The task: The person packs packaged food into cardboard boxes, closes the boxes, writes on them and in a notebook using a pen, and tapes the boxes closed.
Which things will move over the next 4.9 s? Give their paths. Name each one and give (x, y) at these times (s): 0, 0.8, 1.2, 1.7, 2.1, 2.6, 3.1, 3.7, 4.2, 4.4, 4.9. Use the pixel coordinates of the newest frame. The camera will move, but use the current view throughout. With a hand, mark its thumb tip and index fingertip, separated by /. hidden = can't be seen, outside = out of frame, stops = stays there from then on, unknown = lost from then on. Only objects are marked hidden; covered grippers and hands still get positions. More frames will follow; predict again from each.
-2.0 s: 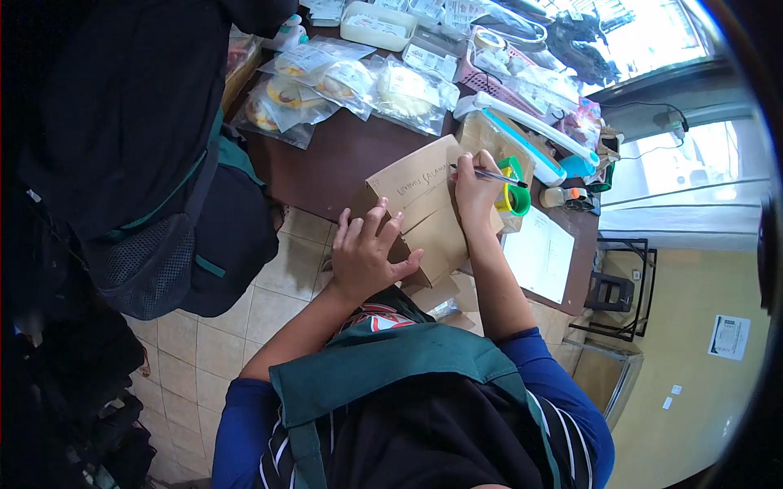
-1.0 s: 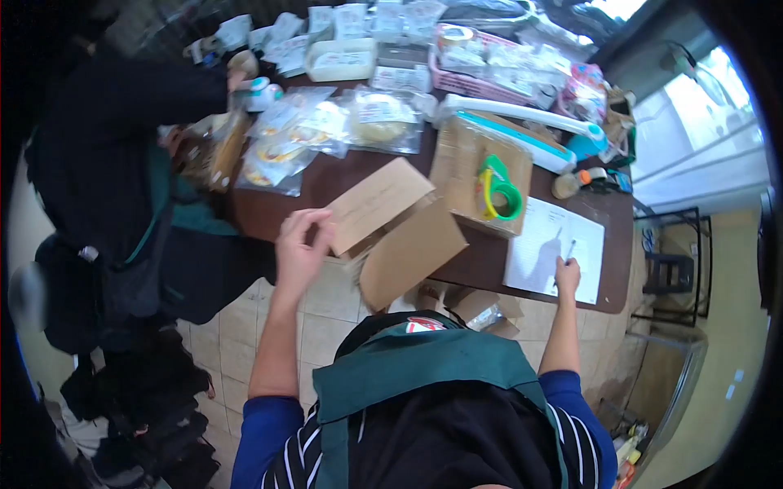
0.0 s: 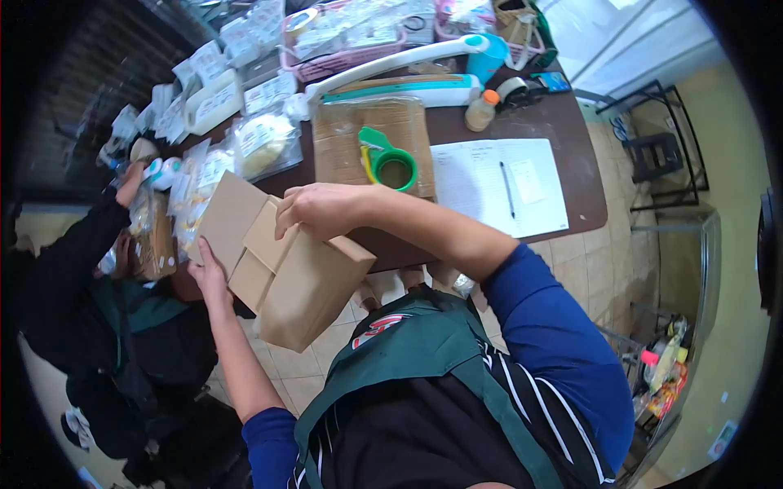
small cardboard box with flaps: (284, 267) (304, 271) (286, 251) (282, 255) (309, 243) (309, 256) (286, 264) (285, 234) stops
pizza in clear labelled bag: (214, 171) (214, 171) (214, 171) (214, 171) (214, 171) (208, 169) (232, 151) (101, 238) (278, 261) (282, 258) (267, 246)
left hand: (201, 239)/(198, 242) (292, 318)/(283, 306) (233, 338)/(225, 340) (252, 334)/(240, 313) (310, 331)/(301, 323) (319, 336)/(308, 321) (247, 349)/(241, 335) (129, 303)/(155, 252) (240, 242)/(243, 241) (244, 238)/(228, 242) (267, 313)/(240, 288)
right hand: (302, 237)/(284, 233) (259, 291)/(261, 280) (316, 244)/(303, 223) (277, 253)/(240, 241) (268, 223)/(256, 212) (188, 192)/(204, 192) (233, 175)/(237, 174) (65, 201)/(75, 205) (306, 247)/(314, 239) (315, 244)/(321, 236) (170, 239)/(173, 242)

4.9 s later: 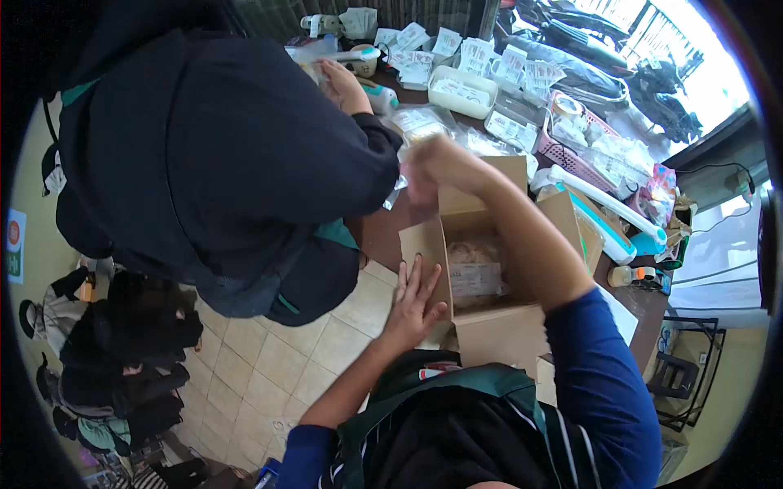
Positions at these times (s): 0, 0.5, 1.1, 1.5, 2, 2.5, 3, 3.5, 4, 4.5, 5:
pizza in clear labelled bag: (422, 125) (417, 126) (422, 128) (430, 82) (494, 256) (479, 275) (478, 272) (478, 272) (478, 272) hidden hidden
pizza in clear labelled bag: (379, 167) (379, 167) (379, 167) (379, 167) (379, 167) (379, 167) (371, 161) (383, 165) (343, 214) (497, 273) (483, 266)
left hand: (447, 307)/(437, 267) (434, 309)/(431, 270) (428, 310)/(427, 273) (372, 185)/(422, 196) (455, 218)/(452, 205) (478, 231)/(455, 204) (437, 338)/(439, 290) (355, 304)/(355, 288) (290, 234)/(331, 210) (480, 232)/(464, 217) (479, 268)/(466, 252)
right hand: (415, 167)/(409, 171) (405, 141)/(404, 144) (426, 134)/(429, 142) (439, 35)/(434, 41) (552, 272)/(550, 276) (502, 290)/(502, 283) (388, 167)/(396, 172) (386, 195)/(391, 193) (420, 239)/(424, 237) (553, 296)/(548, 293) (507, 277)/(516, 273)

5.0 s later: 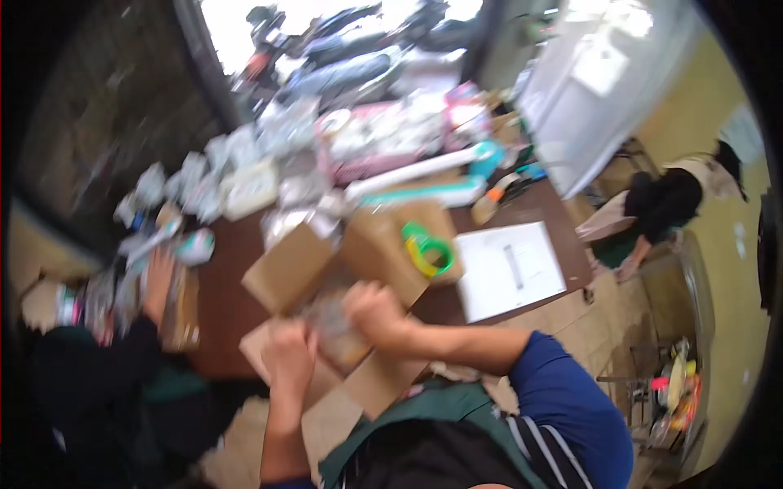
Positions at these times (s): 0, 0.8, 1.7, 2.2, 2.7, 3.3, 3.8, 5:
pizza in clear labelled bag: hidden hidden (214, 301) (241, 280) (232, 424) (316, 355) (330, 334) hidden
left hand: (321, 337)/(303, 334) (350, 366)/(344, 366) (283, 368)/(290, 372) (223, 303)/(229, 311) (209, 416)/(215, 415) (340, 387)/(343, 389) (345, 373)/(351, 378) unknown
right hand: (359, 318)/(363, 310) (350, 342)/(315, 307) (347, 304)/(337, 256) (349, 300)/(344, 253) (346, 297)/(342, 257) (349, 307)/(340, 274) (340, 320)/(342, 282) unknown

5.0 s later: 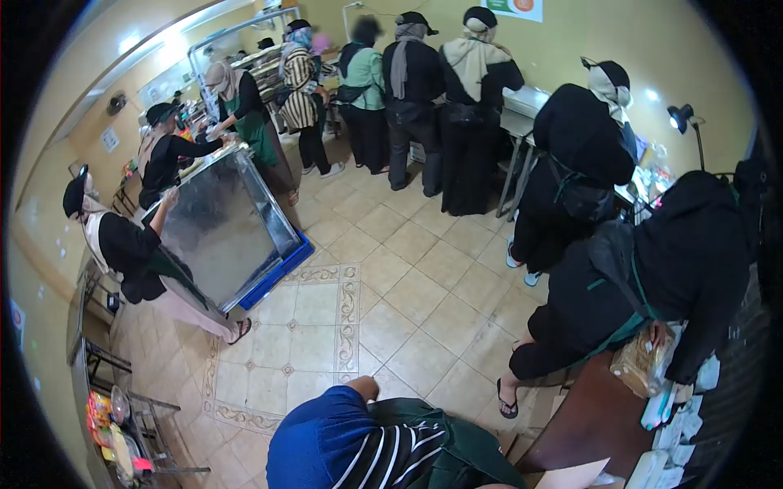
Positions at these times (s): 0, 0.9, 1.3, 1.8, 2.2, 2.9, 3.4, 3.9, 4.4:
pizza in clear labelled bag: hidden hidden hidden (645, 425) (645, 425) (613, 441) (618, 448) (618, 458) outside

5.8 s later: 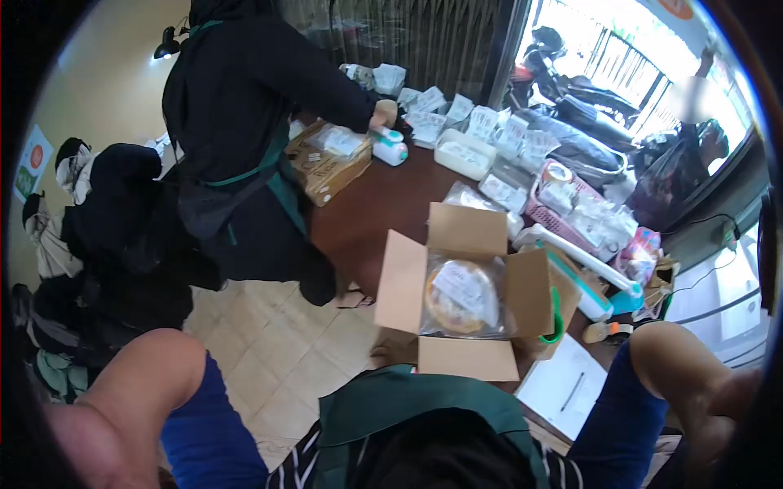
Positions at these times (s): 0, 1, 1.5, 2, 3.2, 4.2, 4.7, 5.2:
ballpoint pen: (571, 392) (571, 392) hidden hidden hidden hidden (579, 389) (604, 378)
pizza in clear labelled bag: (339, 142) (339, 142) (339, 142) (339, 142) (383, 222) (531, 267) (563, 309) (547, 305)

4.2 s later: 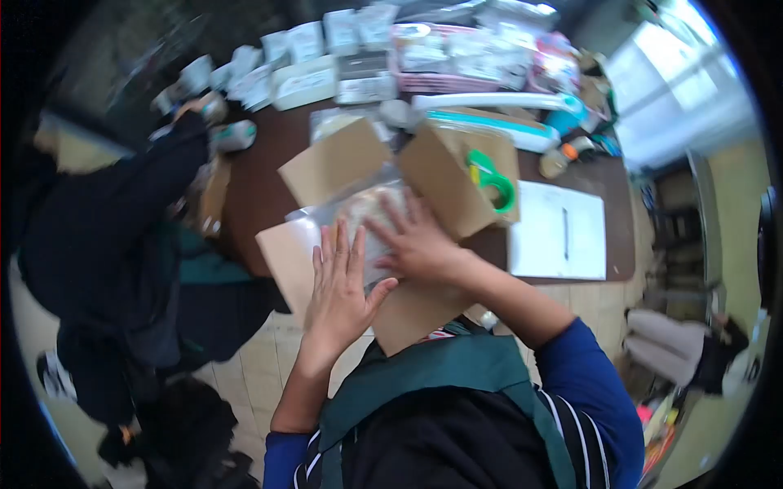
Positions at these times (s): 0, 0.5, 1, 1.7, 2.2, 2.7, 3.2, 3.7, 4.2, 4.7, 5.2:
ballpoint pen: hidden (568, 233) (587, 210) (570, 215) (574, 218) (576, 225) (582, 222) (578, 221) stops
pizza in clear labelled bag: (361, 226) (491, 204) (467, 200) (445, 197) (442, 205) (439, 212) (439, 212) (439, 212) (439, 212) hidden hidden
left hand: (379, 280)/(355, 234) (411, 268)/(376, 223) unknown
right hand: (382, 251)/(372, 208) (572, 237)/(576, 239) (569, 210)/(572, 212) (557, 196)/(560, 209) (562, 199)/(564, 210) (567, 203)/(566, 214) (574, 200)/(571, 210) (567, 200)/(567, 211) stops

